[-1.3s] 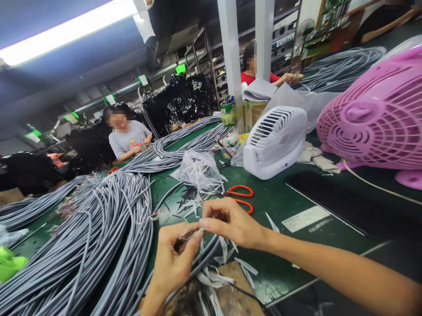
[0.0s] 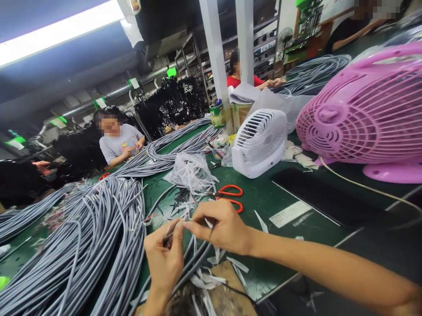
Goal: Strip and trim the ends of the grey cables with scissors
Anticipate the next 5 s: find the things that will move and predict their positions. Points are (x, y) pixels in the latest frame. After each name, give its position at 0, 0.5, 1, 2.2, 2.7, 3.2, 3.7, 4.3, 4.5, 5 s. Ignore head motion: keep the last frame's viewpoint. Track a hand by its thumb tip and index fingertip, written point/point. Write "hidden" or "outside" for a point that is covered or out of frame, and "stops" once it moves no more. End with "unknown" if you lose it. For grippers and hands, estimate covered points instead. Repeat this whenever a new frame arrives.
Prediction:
grey cable with exposed coloured wires: (171, 233) (169, 235) (171, 235) (175, 224) (170, 222) (165, 219) (174, 222) (179, 226) (176, 226) (170, 222)
left hand: (183, 224)/(189, 226) (180, 226)/(183, 225) (183, 223)/(188, 223) (183, 216)/(187, 215) (175, 213)/(182, 222) (169, 214)/(173, 204) (185, 219)/(184, 208) (190, 225)/(191, 207) (190, 224)/(193, 213) (180, 216)/(182, 218)
right hand: (186, 225)/(195, 230) (190, 209)/(194, 213) (189, 222)/(195, 226) (192, 215)/(190, 220) (192, 219)/(192, 225) (194, 206)/(194, 210) (187, 217)/(192, 225) (188, 216)/(189, 224) (187, 216)/(185, 220) (188, 217)/(189, 224)

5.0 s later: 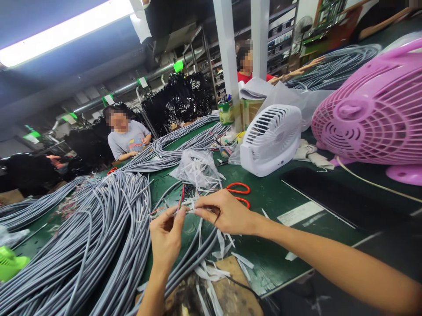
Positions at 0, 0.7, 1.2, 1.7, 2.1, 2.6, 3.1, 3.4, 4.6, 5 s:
grey cable with exposed coloured wires: (177, 214) (177, 216) (181, 209) (188, 215) (188, 217) (188, 214) (176, 211) (180, 213) (175, 214) (182, 213)
red-handled scissors: (231, 191) (231, 191) (231, 191) (231, 191) (231, 191) (225, 195) (232, 174) (184, 199) (198, 208) (202, 200)
left hand: (187, 209)/(188, 210) (185, 206)/(180, 230) (185, 209)/(188, 200) (190, 213)/(193, 207) (189, 214)/(195, 211) (190, 209)/(181, 194) (180, 210)/(180, 195) (185, 212)/(188, 205) (185, 211)/(184, 214) (186, 211)/(190, 214)
right hand: (194, 210)/(195, 217) (196, 215)/(201, 224) (201, 194)/(203, 199) (194, 213)/(211, 223) (198, 192)/(210, 204) (239, 202)/(230, 201) (228, 181)/(229, 180) (185, 204)/(185, 197) (201, 203)/(199, 202) (193, 203)/(207, 208)

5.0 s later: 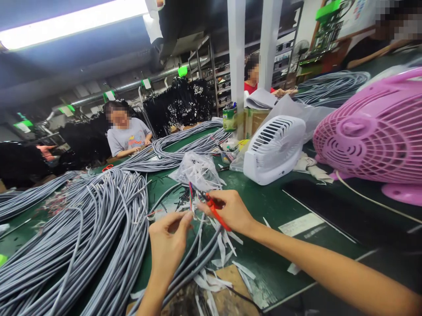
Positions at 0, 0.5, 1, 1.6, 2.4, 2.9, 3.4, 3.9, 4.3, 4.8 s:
grey cable with exposed coloured wires: (187, 216) (202, 222) (203, 220) (200, 214) (197, 216) (200, 216) (198, 216) (179, 217) stops
red-handled scissors: (211, 204) (215, 200) (219, 195) (219, 198) (216, 201) (219, 199) (214, 196) (213, 211) (210, 212) (208, 216)
left hand: (191, 215)/(194, 218) (168, 203)/(170, 208) (199, 222)/(199, 223) (200, 214)/(197, 212) (199, 213)/(189, 217) (202, 214)/(196, 215) (199, 217)/(195, 216) (181, 218)/(187, 225) (176, 222)/(187, 225) (181, 221)/(195, 228)
right hand: (198, 207)/(212, 213) (197, 211)/(210, 206) (201, 212)/(212, 203) (200, 211)/(211, 203) (198, 209)/(209, 206) (199, 209)/(212, 205) (200, 209)/(209, 207) (200, 220)/(214, 214) (200, 217)/(217, 218) (207, 215)/(211, 218)

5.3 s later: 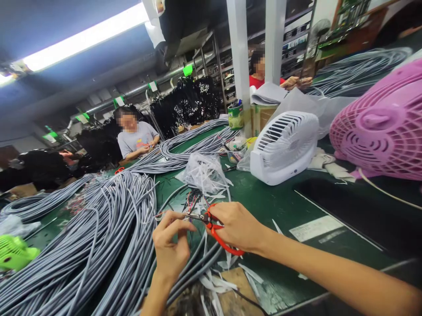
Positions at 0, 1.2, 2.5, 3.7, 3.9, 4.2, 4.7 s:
grey cable with exposed coloured wires: (181, 220) (191, 219) (198, 221) (186, 217) (187, 215) (190, 214) (192, 215)
red-handled scissors: (211, 223) (214, 214) (219, 210) (230, 184) (227, 198) (231, 210) (218, 205)
left hand: (182, 225)/(194, 232) (193, 212)/(195, 219) (204, 222)/(204, 234) (185, 211)/(192, 220) (191, 214)/(195, 220) (192, 215)/(191, 210) (195, 215)/(196, 207)
right hand: (212, 219)/(214, 224) (196, 221)/(209, 220) (212, 212)/(218, 215) (214, 187)/(223, 189) (207, 201)/(221, 203) (209, 208)/(222, 212) (200, 216)/(212, 209)

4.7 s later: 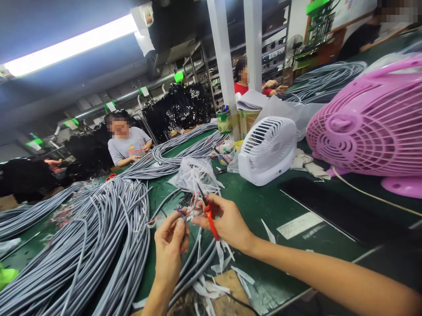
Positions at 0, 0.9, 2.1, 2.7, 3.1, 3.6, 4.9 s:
grey cable with exposed coloured wires: (183, 220) (189, 224) (186, 238) (185, 240) (186, 240) (188, 244) (172, 230)
red-handled scissors: (208, 209) (208, 217) (209, 228) (210, 233) (209, 230) (211, 235) (216, 206)
left hand: (186, 220)/(186, 212) (191, 222)/(190, 218) (188, 219)/(187, 232) (187, 216)/(186, 231) (180, 211)/(180, 230) (165, 211)/(165, 222) (177, 227)/(178, 227)
right hand: (191, 220)/(202, 213) (190, 222)/(203, 222) (198, 229)/(208, 233) (200, 236)/(212, 239) (201, 231)/(211, 234) (200, 234)/(213, 237) (201, 206)/(211, 211)

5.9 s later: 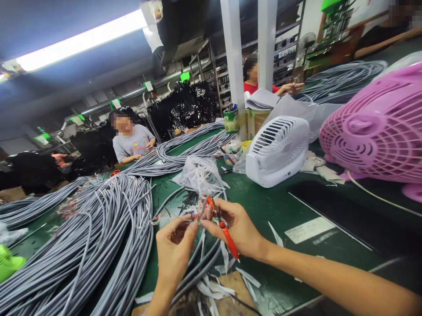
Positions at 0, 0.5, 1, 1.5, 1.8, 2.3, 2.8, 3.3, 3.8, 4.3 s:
grey cable with exposed coloured wires: (191, 221) (190, 226) (193, 230) (200, 232) (203, 231) (202, 231) (202, 238) (190, 222) (188, 227) (184, 224)
red-handled scissors: (222, 225) (219, 220) (219, 218) (223, 219) (222, 215) (224, 213) (224, 219) (228, 201) (230, 214) (225, 216)
left hand: (198, 222)/(197, 220) (189, 226)/(187, 224) (193, 231)/(191, 231) (197, 225)/(199, 226) (201, 225)/(204, 223) (206, 230)/(209, 226) (189, 216)/(200, 231) (197, 217)/(200, 219) (192, 229)/(193, 217) (192, 223)/(191, 219)
right hand: (201, 223)/(208, 222) (201, 221)/(210, 220) (209, 216)/(213, 218) (206, 221)/(213, 223) (204, 218)/(211, 218) (205, 215)/(212, 218) (201, 225)/(212, 224) (206, 202)/(214, 202) (214, 209)/(219, 214) (208, 214)/(213, 217)

